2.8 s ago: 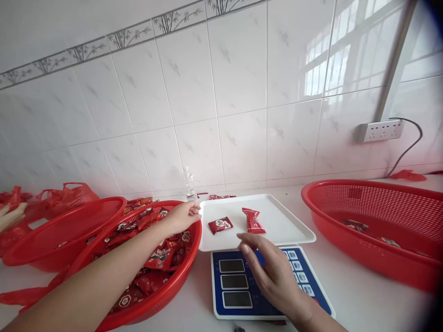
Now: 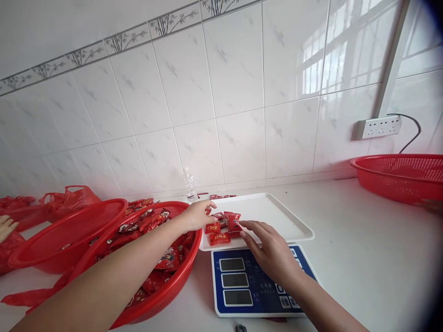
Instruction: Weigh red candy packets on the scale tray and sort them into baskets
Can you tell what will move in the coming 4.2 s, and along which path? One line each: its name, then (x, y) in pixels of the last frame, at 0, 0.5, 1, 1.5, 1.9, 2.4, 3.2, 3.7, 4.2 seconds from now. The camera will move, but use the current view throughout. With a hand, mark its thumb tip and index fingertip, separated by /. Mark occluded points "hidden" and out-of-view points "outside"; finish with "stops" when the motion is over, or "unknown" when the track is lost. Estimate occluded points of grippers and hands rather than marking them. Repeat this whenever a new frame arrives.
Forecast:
left hand: (217, 220)/(218, 210) (215, 228)/(223, 209) (178, 236)/(184, 230) (190, 232)/(191, 228) (189, 232)/(189, 228) (184, 222)/(185, 216) (208, 219)/(211, 208) (216, 226)/(229, 214) (243, 320)/outside
right hand: (243, 231)/(237, 225) (239, 238)/(233, 227) (239, 237)/(234, 229) (241, 234)/(234, 227) (240, 232)/(231, 225) (244, 234)/(235, 230) (245, 236)/(235, 230) (241, 232)/(235, 221) (225, 236)/(215, 217)

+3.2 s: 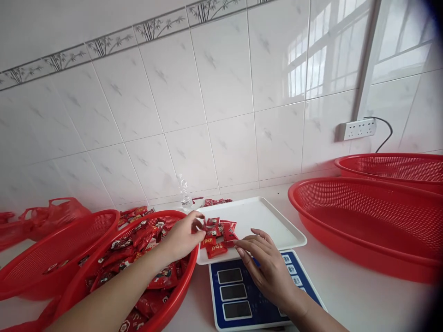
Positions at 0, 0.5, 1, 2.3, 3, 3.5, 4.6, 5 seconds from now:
handful of red and gold candy packets: (214, 244) (216, 245) (211, 245) (211, 245) (217, 237) (282, 197) hidden hidden
left hand: (204, 233)/(207, 221) (212, 239)/(225, 225) outside (221, 311)/(235, 317) (221, 310)/(236, 318) (222, 312)/(237, 319) (221, 305)/(237, 308) (221, 306)/(235, 307)
right hand: (241, 250)/(231, 246) (238, 244)/(231, 233) (222, 249)/(211, 229) (219, 249)/(214, 220) (208, 230)/(214, 228) (274, 186)/(284, 192) (183, 289)/(176, 273) (182, 261)/(174, 259)

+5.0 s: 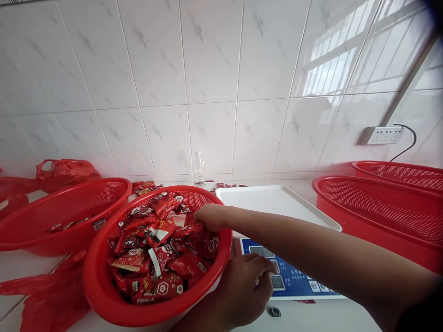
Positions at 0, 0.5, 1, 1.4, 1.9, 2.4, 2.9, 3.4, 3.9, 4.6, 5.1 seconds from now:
handful of assorted red candy packets: hidden (200, 235) (220, 203) (247, 207) (265, 208) stops
large red cartoon candy packet: (190, 242) (190, 242) (190, 242) (190, 242) (187, 237) (236, 182) (246, 214) stops
left hand: (265, 275)/(281, 277) (264, 273)/(277, 279) (267, 276)/(283, 275) (267, 277)/(284, 275) (263, 272)/(270, 270) (266, 276)/(281, 277) (263, 275)/(279, 280) (261, 274)/(277, 279) (266, 281)/(282, 286) unknown
right hand: (209, 232)/(198, 230) (207, 255)/(199, 246) (225, 205)/(214, 195) (253, 203)/(235, 190) (193, 256)/(190, 243) (241, 186)/(234, 181) (261, 199)/(250, 197) (252, 191)/(248, 196) (285, 222)/(272, 217) (301, 219)/(288, 213) (307, 214)/(288, 213)

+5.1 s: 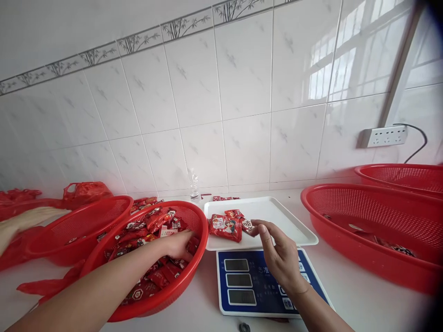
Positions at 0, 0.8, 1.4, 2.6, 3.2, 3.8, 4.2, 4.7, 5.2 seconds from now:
handful of assorted red candy packets: (243, 222) (243, 222) (243, 222) (243, 222) (243, 222) (243, 222) (243, 222) (243, 222) (252, 221)
large red cartoon candy packet: (226, 228) (226, 228) (233, 226) (237, 216) (222, 209) (155, 188) (112, 200) hidden hidden
left hand: (191, 260)/(201, 249) (205, 226)/(202, 234) (239, 226)/(232, 207) (254, 239)/(249, 222) (239, 193)/(231, 195) (165, 188)/(158, 181) (121, 201)/(114, 194) (189, 200)/(188, 190) (260, 224)/(254, 219)
right hand: (260, 227)/(249, 226) (259, 227)/(249, 229) (261, 225)/(250, 225) (248, 224)/(243, 219) (256, 218)/(250, 213) (254, 220)/(251, 215) (252, 222)/(251, 217) (257, 217)/(254, 213) (267, 217)/(257, 216)

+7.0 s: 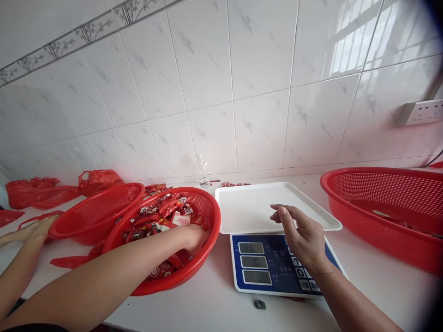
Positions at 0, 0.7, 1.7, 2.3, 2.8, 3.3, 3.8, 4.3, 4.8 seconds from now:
handful of small red candy packets: hidden (208, 198) (246, 215) stops
dark red candy packets: hidden hidden hidden hidden hidden hidden (197, 213) (195, 197) (232, 212)
left hand: (196, 256)/(196, 257) (218, 200)/(213, 199) (235, 214)/(241, 212) (199, 252)/(203, 234) (205, 236)/(206, 234) (199, 223)/(196, 212) (197, 210)/(200, 213) (199, 201)/(198, 202) (231, 207)/(236, 202)

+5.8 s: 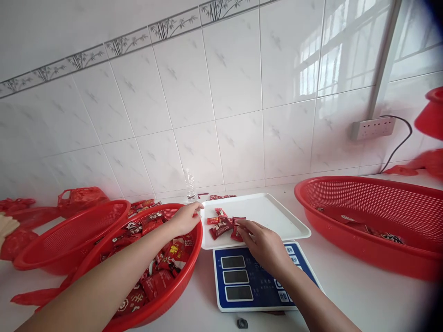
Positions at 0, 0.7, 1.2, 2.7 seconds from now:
left hand: (199, 217)/(206, 210) (185, 229)/(188, 224) (191, 244)/(189, 244) unknown

